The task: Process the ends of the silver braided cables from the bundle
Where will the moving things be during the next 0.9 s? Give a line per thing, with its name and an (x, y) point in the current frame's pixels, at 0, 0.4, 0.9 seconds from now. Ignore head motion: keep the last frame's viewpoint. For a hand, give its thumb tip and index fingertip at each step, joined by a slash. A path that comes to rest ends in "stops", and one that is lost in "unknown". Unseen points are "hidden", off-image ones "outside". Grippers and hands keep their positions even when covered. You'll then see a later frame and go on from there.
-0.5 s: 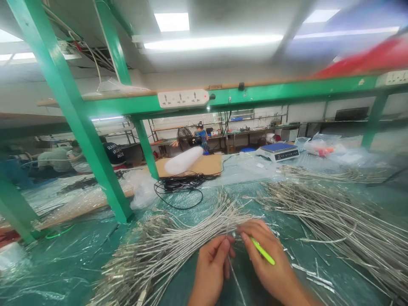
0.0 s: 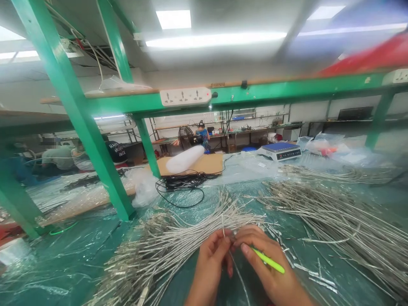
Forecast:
neon green pen-like tool: (268, 260) (271, 253) (272, 252)
left hand: (230, 235)/(233, 234) (231, 237)/(236, 239) (233, 237)/(238, 241)
right hand: (245, 249)/(235, 254) (247, 240)/(242, 252) (247, 238)/(243, 252)

